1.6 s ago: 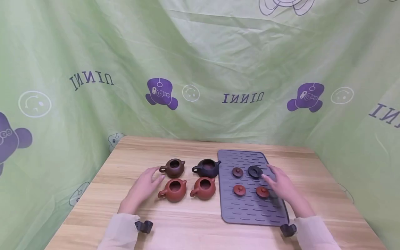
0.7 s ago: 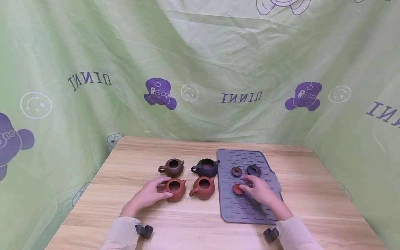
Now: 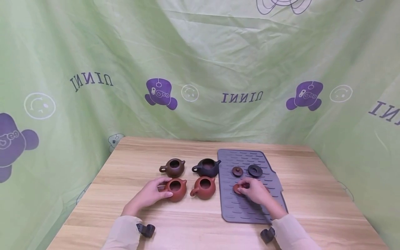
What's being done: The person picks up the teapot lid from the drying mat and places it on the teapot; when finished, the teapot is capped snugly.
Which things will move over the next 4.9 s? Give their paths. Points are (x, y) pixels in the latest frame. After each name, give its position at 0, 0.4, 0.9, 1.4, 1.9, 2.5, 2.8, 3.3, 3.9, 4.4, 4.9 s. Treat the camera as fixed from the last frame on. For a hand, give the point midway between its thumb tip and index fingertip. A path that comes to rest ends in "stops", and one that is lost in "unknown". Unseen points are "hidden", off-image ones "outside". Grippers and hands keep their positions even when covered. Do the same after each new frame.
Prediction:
red clay teapot lid: (238, 188) (237, 185) (220, 174) (198, 173) (179, 182) (175, 185) stops
left hand: (172, 188) (172, 188) (172, 188) (172, 189) (172, 189) (172, 189) (172, 189) (173, 188) (177, 179) (194, 182) (202, 185)
right hand: (239, 189) (237, 185) (220, 174) (197, 173) (178, 182) (174, 186) (173, 187) (173, 186) (206, 176) (243, 176) (261, 185)

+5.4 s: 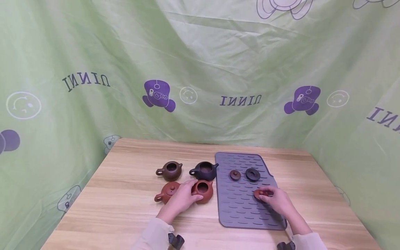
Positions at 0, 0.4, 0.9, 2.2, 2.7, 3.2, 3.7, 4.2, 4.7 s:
red clay teapot lid: (260, 194) (259, 193) (246, 186) (203, 185) stops
left hand: (200, 190) (200, 190) (200, 190) (200, 190) (200, 190) (192, 179) (172, 166) (168, 169) unknown
right hand: (261, 195) (261, 194) (247, 187) (204, 185) (203, 187) (217, 176) (233, 171) (236, 174) (235, 174)

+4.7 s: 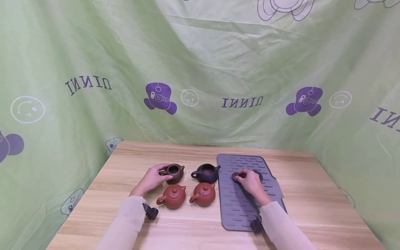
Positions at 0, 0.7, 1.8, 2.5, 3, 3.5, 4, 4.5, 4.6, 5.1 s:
brown teapot lid: (238, 176) (232, 171) (194, 161) (178, 166) (174, 169) stops
right hand: (238, 176) (232, 171) (193, 161) (177, 167) (172, 169) (172, 169) (186, 163) (213, 164) (218, 165) (236, 167)

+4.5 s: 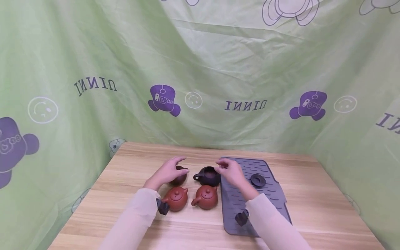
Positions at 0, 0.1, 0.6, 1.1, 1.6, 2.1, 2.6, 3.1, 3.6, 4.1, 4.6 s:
black teapot lid: (258, 181) (258, 181) (258, 181) (258, 181) (258, 180) (257, 180) (248, 174) (233, 169) (218, 169) (211, 171) (210, 172)
left hand: (187, 165) (191, 166) (203, 171) (206, 174) stops
right hand: (216, 167) (220, 168) (239, 170) (256, 172) (260, 179) (260, 180) (251, 174) (235, 169) (220, 169) (212, 170) (211, 171)

